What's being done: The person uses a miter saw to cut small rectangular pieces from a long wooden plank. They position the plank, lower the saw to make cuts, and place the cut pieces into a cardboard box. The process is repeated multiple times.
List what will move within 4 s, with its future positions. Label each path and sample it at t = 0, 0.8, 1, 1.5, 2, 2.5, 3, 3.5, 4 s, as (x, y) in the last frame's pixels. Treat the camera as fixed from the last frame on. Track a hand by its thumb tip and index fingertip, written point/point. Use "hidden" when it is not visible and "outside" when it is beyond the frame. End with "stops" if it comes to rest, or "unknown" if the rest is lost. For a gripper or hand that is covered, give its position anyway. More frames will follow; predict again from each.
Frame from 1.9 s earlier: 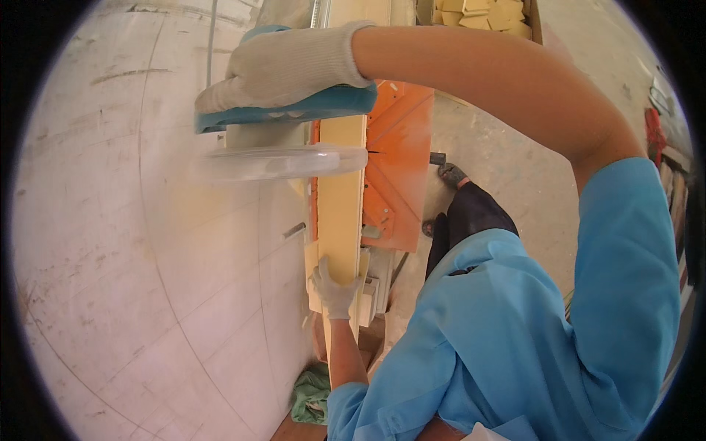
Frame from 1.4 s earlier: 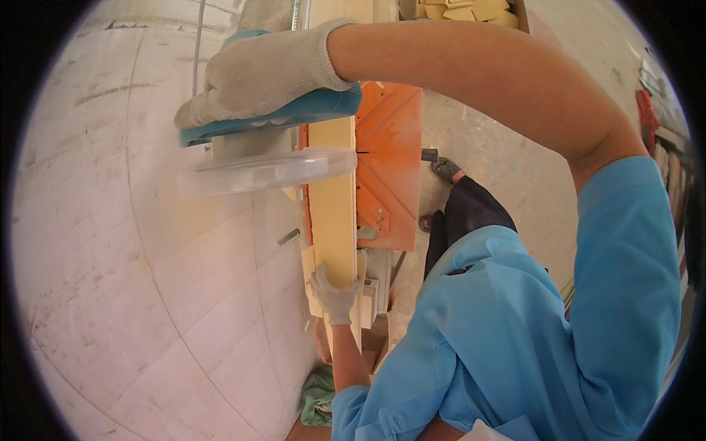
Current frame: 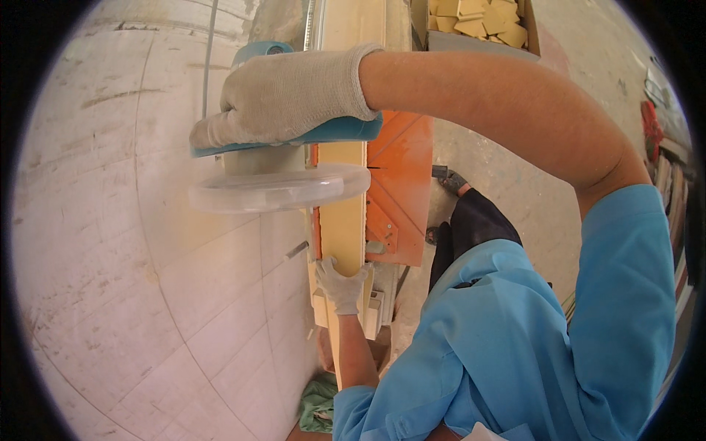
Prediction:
teal miter saw head with clear blade guard: (281, 149) (301, 150) (278, 144) (286, 147) (286, 148) (289, 147) (315, 138) (274, 147) (278, 150)
left hand: (365, 266)/(336, 260) (363, 296)/(330, 275) (360, 293)/(328, 273) (362, 278)/(329, 257) (363, 270)/(328, 250) (364, 266)/(328, 246) (359, 270)/(328, 252) (360, 289)/(331, 270) (361, 291)/(332, 272)
right hand: (238, 126)/(208, 141) (268, 138)/(267, 136) (209, 139)/(224, 127) (208, 142)/(250, 120) (253, 115)/(216, 126) (244, 135)/(235, 124) (358, 127)/(355, 125) (231, 120)/(198, 133) (195, 149)/(243, 122)

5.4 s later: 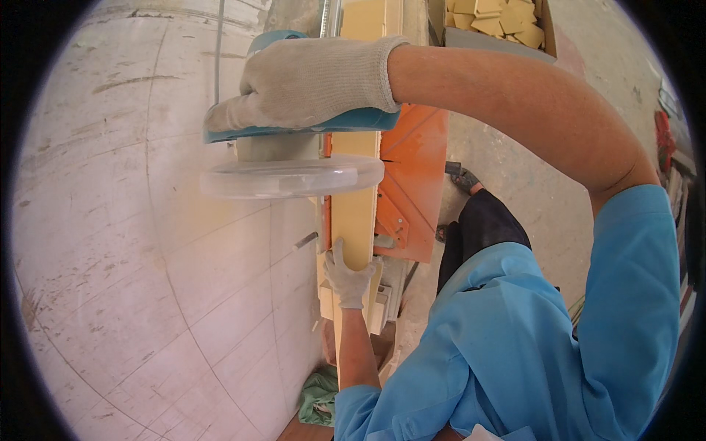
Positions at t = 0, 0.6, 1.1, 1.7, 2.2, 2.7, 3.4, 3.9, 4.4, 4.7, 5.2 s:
teal miter saw head with clear blade guard: (296, 137) (315, 125) (297, 132) (291, 134) (286, 134) (289, 137) (287, 135) (316, 125) (272, 139) (210, 137) (210, 137)
long pale wooden plank: (352, 251) (353, 260) (353, 263) (352, 252) (353, 250) (353, 247) (353, 248) (352, 253) (347, 265) (347, 291) (347, 291)
small stack of cut wooden pieces: hidden hidden hidden hidden hidden hidden hidden hidden hidden (346, 115) (341, 142)
left hand: (370, 264)/(339, 239) (367, 286)/(342, 264) (367, 292)/(342, 269) (366, 290)/(341, 269) (369, 288)/(343, 265) (370, 280)/(344, 255) (368, 272)/(343, 249) (368, 270)/(343, 246) (372, 262)/(343, 242) (427, 222)/(403, 208) (378, 162)/(388, 157)
right hand: (255, 118)/(225, 119) (343, 116)/(340, 109) (237, 111)/(287, 106) (249, 103)/(221, 115) (245, 108)/(213, 128) (267, 103)/(219, 119) (244, 122)/(244, 111) (355, 114)/(363, 118) (214, 122)/(256, 103) (255, 24)/(280, 36) outside

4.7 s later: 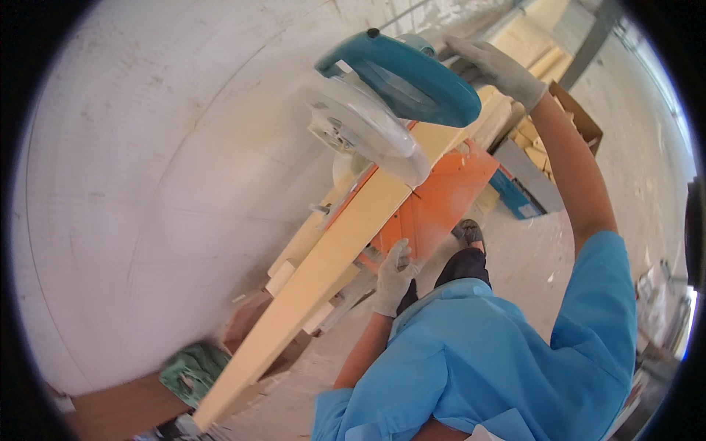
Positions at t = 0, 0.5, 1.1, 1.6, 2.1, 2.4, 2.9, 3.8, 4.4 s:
long pale wooden plank: (318, 270) (318, 270) (318, 270) (318, 270) (318, 270) (318, 270) (318, 270) (302, 287) (320, 272)
small stack of cut wooden pieces: hidden (476, 86) (488, 65) (464, 97) (453, 104) (451, 108) (558, 111) hidden hidden
small stack of cut wooden pieces: (438, 138) (419, 152) (436, 152) (433, 122) (453, 104) (463, 105) (559, 86) hidden hidden
left hand: (417, 259)/(403, 239) (408, 193)/(413, 195) (406, 188)/(404, 188) (410, 145)/(394, 155) (428, 137)/(413, 139) (430, 138)/(415, 140) (540, 112)/(527, 109) (297, 328)/(275, 304) (302, 319)/(284, 288)
right hand: (450, 43)/(439, 60) (480, 78)/(489, 73) (485, 63)/(484, 66) (464, 91)/(467, 87) (456, 102)/(455, 109) (455, 114)/(451, 106) (568, 124)/(560, 120) (405, 185)/(409, 179) (412, 181)/(418, 182)

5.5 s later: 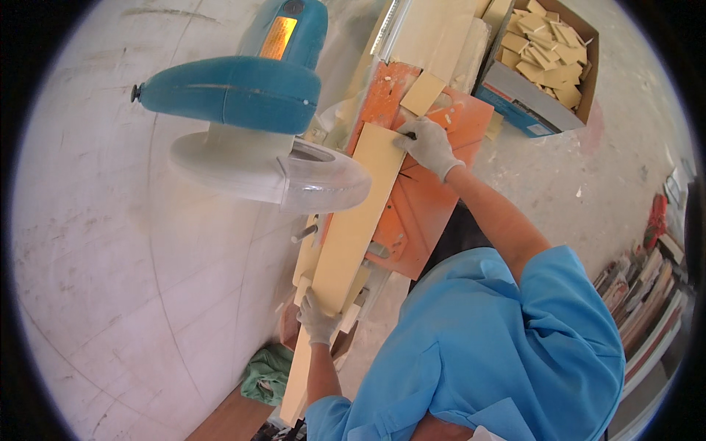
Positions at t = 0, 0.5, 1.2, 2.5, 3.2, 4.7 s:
teal miter saw head with clear blade guard: (243, 110) (243, 110) (259, 124) (331, 133) (336, 135) (348, 139)
long pale wooden plank: (336, 262) (337, 274) (339, 266) (337, 245) stops
left hand: (337, 310)/(308, 288) (340, 307)/(311, 283) (352, 286)/(331, 261) (345, 279)/(324, 263) (351, 272)/(329, 262) (348, 279)/(325, 253)
right hand: (399, 141)/(400, 136) outside (128, 133)/(185, 69) (214, 114)/(276, 119) (232, 105)/(281, 118) (265, 118)/(297, 108)

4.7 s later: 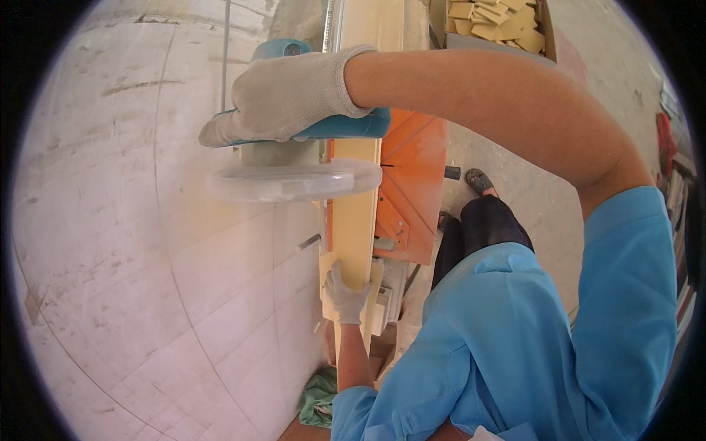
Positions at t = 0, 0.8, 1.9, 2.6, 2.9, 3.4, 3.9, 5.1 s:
teal miter saw head with clear blade guard: (296, 141) (309, 142) (297, 145) (308, 141) (326, 132) (296, 138) (303, 140) (303, 139)
right hand: (223, 144)/(251, 131) (276, 138)/(272, 132) (229, 148)/(265, 130) (288, 136)/(265, 124) (361, 128)/(356, 122) (253, 116)/(221, 127) (227, 146)/(279, 122) (281, 112)/(228, 128)

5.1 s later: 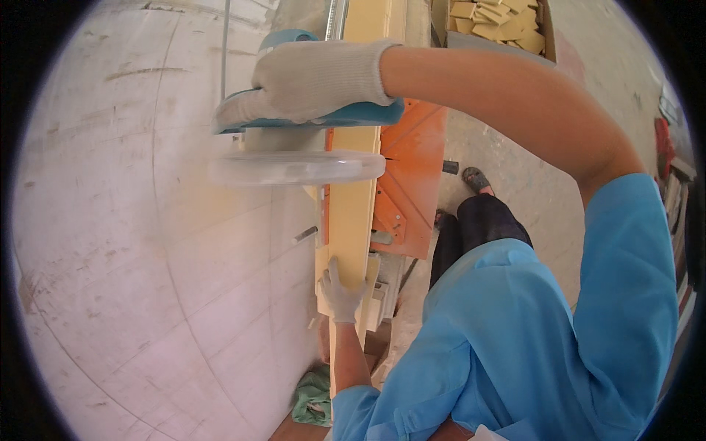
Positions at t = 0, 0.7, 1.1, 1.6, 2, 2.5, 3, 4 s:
teal miter saw head with clear blade guard: (303, 127) (306, 127) (325, 122) (301, 128) (307, 127) (309, 128) (328, 121) (308, 127)
left hand: (362, 280)/(337, 258) (364, 269)/(335, 243) (365, 270)/(335, 245) (362, 287)/(334, 264) (364, 274)/(335, 249) (365, 270)/(335, 244) (362, 283)/(336, 260) (365, 271)/(336, 244)
right hand: (282, 99)/(228, 114) (280, 105)/(255, 106) (354, 120)/(349, 114) (276, 97)/(232, 107) (287, 100)/(240, 107) (270, 116)/(244, 117) (360, 118)/(359, 114) (288, 102)/(237, 114)

